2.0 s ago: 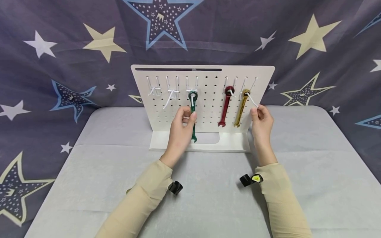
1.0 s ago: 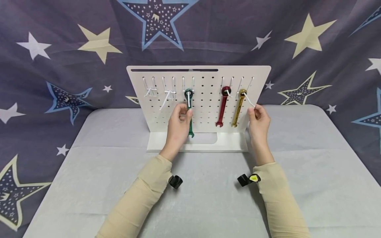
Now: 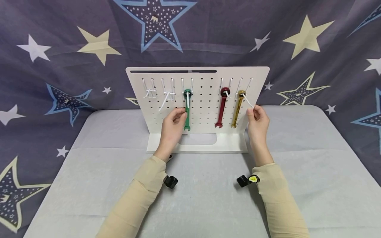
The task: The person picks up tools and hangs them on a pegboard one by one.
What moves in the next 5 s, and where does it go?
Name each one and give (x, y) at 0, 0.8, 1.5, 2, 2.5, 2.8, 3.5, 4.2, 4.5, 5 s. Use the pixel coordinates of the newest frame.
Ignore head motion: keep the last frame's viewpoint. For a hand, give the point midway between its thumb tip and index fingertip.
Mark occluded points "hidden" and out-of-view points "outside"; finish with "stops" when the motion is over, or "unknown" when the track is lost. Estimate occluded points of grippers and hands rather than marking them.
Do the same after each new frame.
silver double-ring wrench: hidden (158, 174) (158, 174) (158, 174) (158, 174) (159, 174) (158, 173) (159, 164) (160, 158) (160, 149)
left hand: (183, 112) (173, 124) (164, 143) (159, 155) (160, 165) (160, 168) (159, 169) (162, 158) (162, 151) (161, 141)

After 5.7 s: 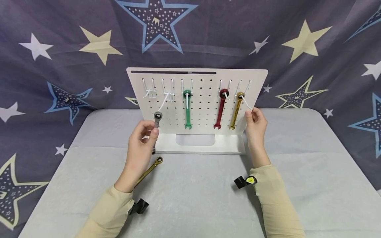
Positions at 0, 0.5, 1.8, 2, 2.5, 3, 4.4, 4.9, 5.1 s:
silver double-ring wrench: (155, 134) (156, 129) (164, 114) (165, 112) (167, 111) (167, 111) (170, 108) stops
left hand: (154, 127) (155, 123) (163, 110) (163, 108) (165, 107) (165, 107) (150, 138) (147, 155) (147, 157)

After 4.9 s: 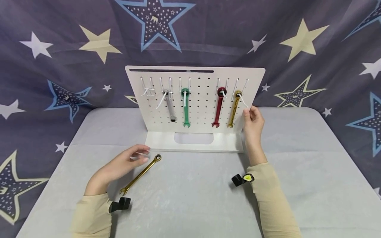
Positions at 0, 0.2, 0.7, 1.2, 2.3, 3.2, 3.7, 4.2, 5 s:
gold wrench: (140, 175) (140, 175) (140, 175) (140, 175) (138, 173) (136, 158) (131, 138) (131, 126) (138, 118)
left hand: (146, 153) (146, 155) (146, 164) (145, 168) (144, 167) (144, 150) (136, 128) (133, 116) (138, 106)

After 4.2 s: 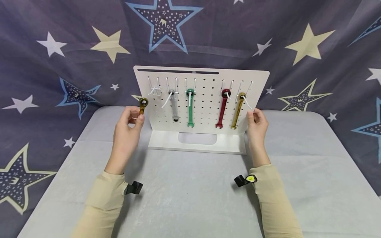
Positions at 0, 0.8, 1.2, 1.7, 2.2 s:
gold wrench: (138, 124) (145, 116) (149, 114) (152, 112) (155, 108)
left hand: (139, 114) (145, 105) (149, 104) (152, 104) (154, 110)

